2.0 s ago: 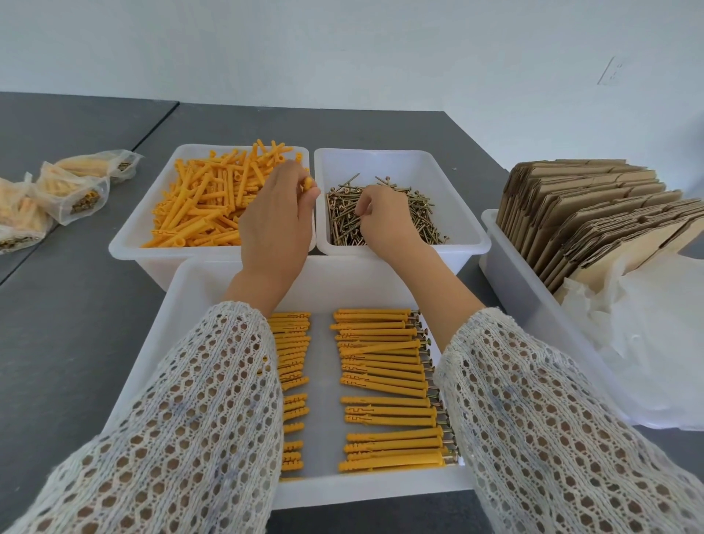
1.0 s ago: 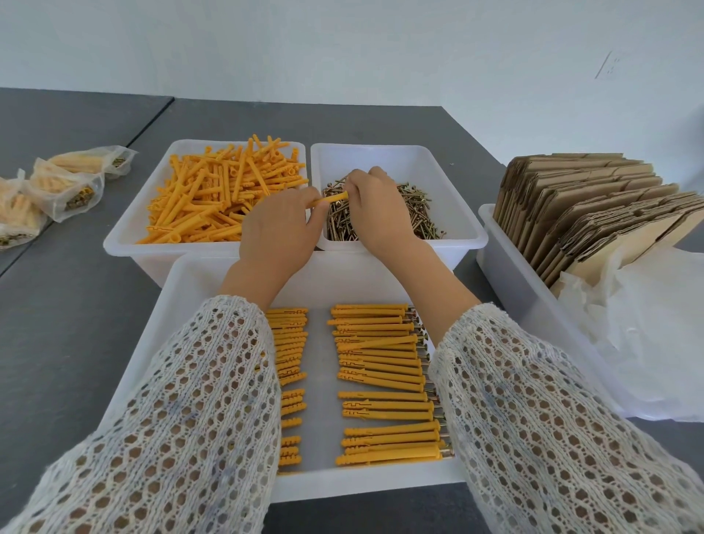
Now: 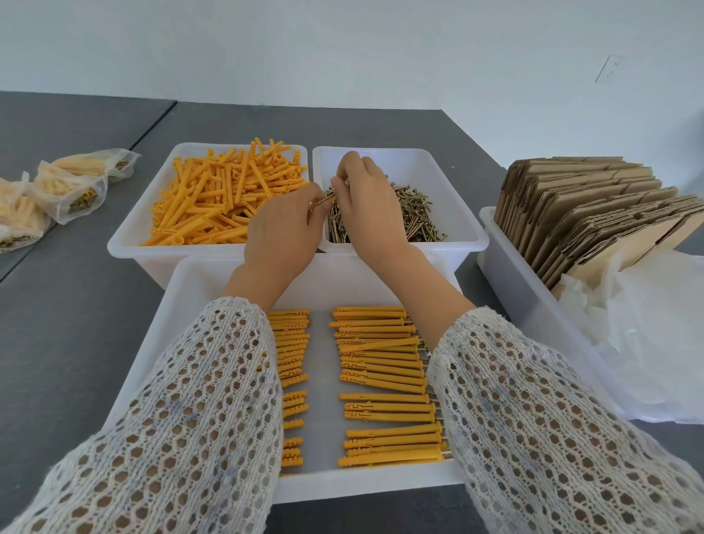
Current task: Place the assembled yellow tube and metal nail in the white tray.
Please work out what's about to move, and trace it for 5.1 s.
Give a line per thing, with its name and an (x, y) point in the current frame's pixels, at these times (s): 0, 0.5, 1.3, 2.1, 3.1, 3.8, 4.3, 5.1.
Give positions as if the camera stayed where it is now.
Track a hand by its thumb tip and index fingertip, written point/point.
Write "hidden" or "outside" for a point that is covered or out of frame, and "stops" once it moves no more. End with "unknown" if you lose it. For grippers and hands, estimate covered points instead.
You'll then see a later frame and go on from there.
yellow plastic tube: (315, 204) (327, 204) (330, 200) (327, 180) hidden (380, 343) stops
metal nail: (329, 198) hidden hidden (335, 130) hidden hidden hidden hidden
left hand: (324, 197)/(321, 206) (327, 199)/(322, 210) (328, 197)/(326, 208) (329, 169)/(348, 179) (395, 333)/(388, 319) (341, 204)/(351, 204) (285, 223)/(268, 227) (281, 214)/(279, 212)
right hand: (341, 171)/(346, 175) (364, 169)/(365, 175) (389, 171)/(389, 176) (413, 173)/(416, 147) (401, 195)/(392, 198) (368, 231)/(373, 239) (371, 226)/(377, 237) (378, 194)/(388, 213)

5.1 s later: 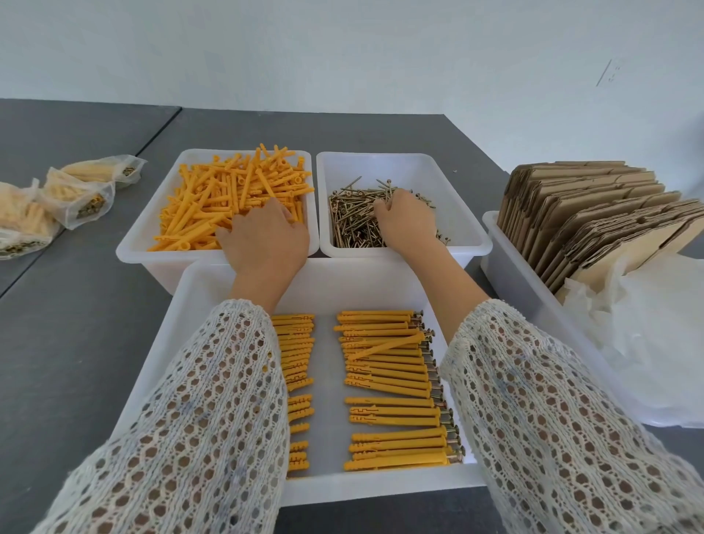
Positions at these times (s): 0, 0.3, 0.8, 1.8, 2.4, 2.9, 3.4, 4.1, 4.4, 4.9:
yellow plastic tube: hidden hidden hidden (332, 193) (322, 191) (315, 191) (322, 193) (331, 194) (335, 194) (386, 234)
metal nail: hidden hidden (348, 196) hidden hidden hidden hidden hidden (331, 156) (396, 184)
left hand: (287, 219)/(284, 217) (300, 191)/(292, 216) (343, 201)/(329, 223) (315, 158)/(315, 184) (300, 156)/(305, 186) (292, 159)/(300, 184) (302, 173)/(330, 193) (340, 211)/(350, 227) (337, 191)/(345, 205) (399, 228)/(396, 236)
right hand: (382, 199)/(391, 217) (389, 183)/(389, 209) (365, 178)/(371, 207) (346, 205)/(354, 222) (348, 195)/(359, 218) (348, 196)/(357, 218) (350, 183)/(354, 208) (361, 184)/(350, 170) (346, 183)/(329, 136) (391, 202)/(383, 209)

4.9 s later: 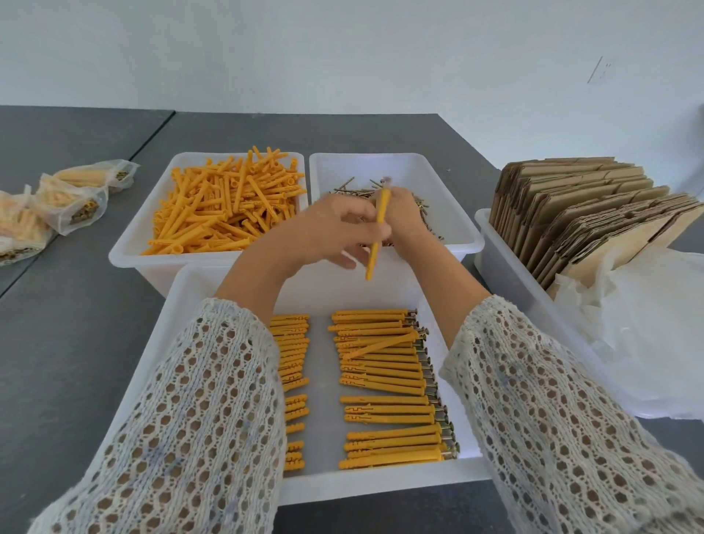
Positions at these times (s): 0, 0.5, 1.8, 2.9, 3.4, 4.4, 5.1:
yellow plastic tube: (377, 233) (376, 335) hidden (378, 345) stops
metal nail: (386, 184) (416, 310) hidden hidden hidden hidden hidden
left hand: (390, 228)/(387, 235) (391, 338)/(376, 340) (408, 354)/(380, 329) (411, 302)/(396, 304) (353, 210)/(368, 230) (284, 231)/(276, 246) (293, 216)/(288, 206)
right hand: (383, 202)/(375, 208) (381, 203)/(366, 211) (371, 210)/(366, 226) (360, 218)/(371, 235) (380, 222)/(374, 226) (373, 220)/(373, 225) (373, 215)/(368, 222)

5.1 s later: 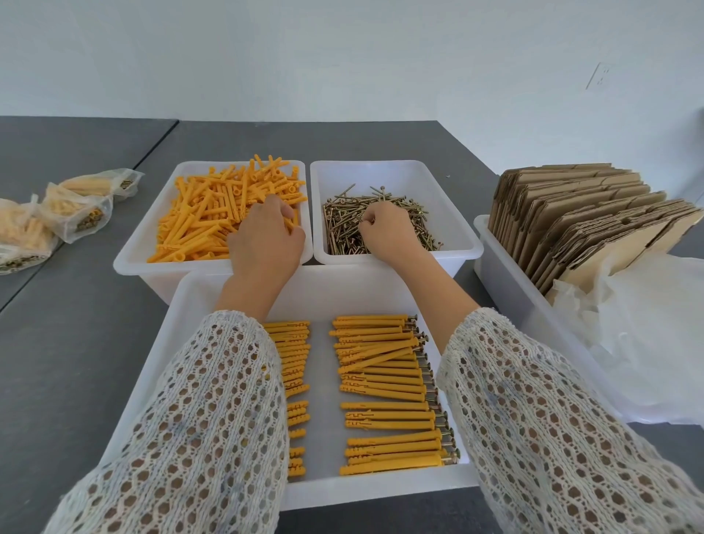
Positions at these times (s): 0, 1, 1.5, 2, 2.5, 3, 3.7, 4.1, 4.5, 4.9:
yellow plastic tube: (288, 224) (316, 200) (322, 215) (335, 223) (332, 219) (332, 219) (329, 214) (312, 190) (367, 246) (378, 282)
metal nail: hidden (376, 192) (389, 194) (386, 193) (387, 195) (388, 196) (346, 204) (308, 139) (384, 199) (400, 238)
left hand: (294, 224)/(290, 213) (309, 223)/(317, 221) (319, 210)/(314, 239) (337, 213)/(310, 250) (332, 209)/(308, 249) (332, 208)/(306, 249) (325, 203)/(307, 245) (305, 167)/(330, 181) (379, 212)/(388, 243) (400, 256)/(383, 274)
right hand: (373, 222)/(368, 229) (379, 205)/(372, 206) (401, 203)/(400, 193) (378, 200)/(385, 187) (384, 204)/(394, 190) (387, 206)/(398, 194) (347, 192)/(339, 203) (390, 181)/(361, 193) (391, 186)/(368, 196) (401, 192)/(380, 193)

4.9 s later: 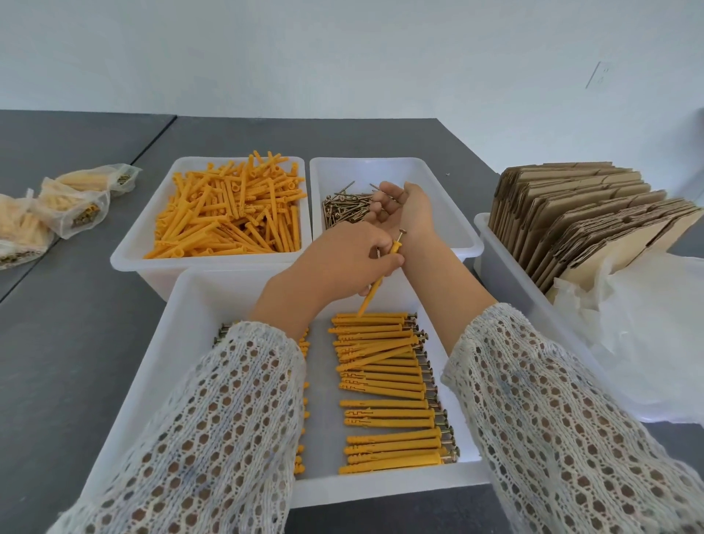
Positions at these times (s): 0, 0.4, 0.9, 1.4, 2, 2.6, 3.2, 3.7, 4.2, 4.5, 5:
yellow plastic tube: (378, 280) (378, 302) (371, 323) hidden hidden hidden hidden hidden hidden hidden hidden
metal nail: (400, 236) (400, 261) (406, 296) hidden hidden hidden hidden hidden hidden hidden hidden
left hand: (401, 253)/(383, 271) (393, 280)/(373, 292) (398, 306)/(375, 307) (397, 320)/(389, 307) (398, 319)/(394, 305) (413, 308)/(393, 303) (410, 307)/(396, 303) (379, 278)/(377, 299) (285, 227)/(285, 226) (285, 232)/(282, 241) (280, 231)/(280, 250)
right hand: (401, 189)/(380, 190) (378, 195)/(368, 193) (379, 198)/(366, 194) (372, 199)/(362, 197) (366, 205)/(353, 203) (362, 208)/(348, 207) (355, 212)/(341, 214) (364, 212)/(356, 227) (359, 233)/(368, 242) (351, 240)/(355, 248) (338, 213)/(363, 249)

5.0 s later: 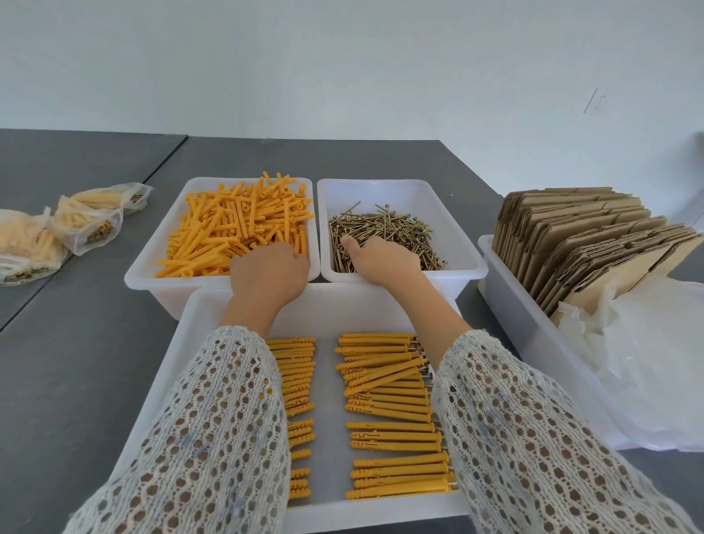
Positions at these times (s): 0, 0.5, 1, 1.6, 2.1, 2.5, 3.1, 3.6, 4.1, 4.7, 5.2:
yellow plastic tube: hidden (313, 236) (310, 239) (323, 225) (323, 227) (320, 230) (329, 240) (356, 250) hidden hidden hidden
metal nail: hidden hidden hidden (369, 209) (344, 225) (337, 225) (340, 236) (384, 204) hidden hidden hidden
left hand: (289, 251)/(288, 269) (300, 251)/(301, 252) (297, 251)/(303, 252) (316, 227)/(319, 236) (315, 226)/(311, 232) (308, 228)/(308, 235) (324, 234)/(325, 240) (377, 215)/(392, 238) (405, 342)/(406, 342) (410, 366)/(417, 348) (415, 355)/(402, 336)
right hand: (346, 234)/(369, 269) (333, 230)/(364, 263) (354, 238)/(355, 256) (369, 213)/(370, 213) (348, 229)/(343, 230) (349, 227)/(345, 231) (353, 229)/(349, 241) (424, 193)/(392, 206) (401, 217)/(389, 216) (389, 223)/(382, 218) (384, 231)/(381, 244)

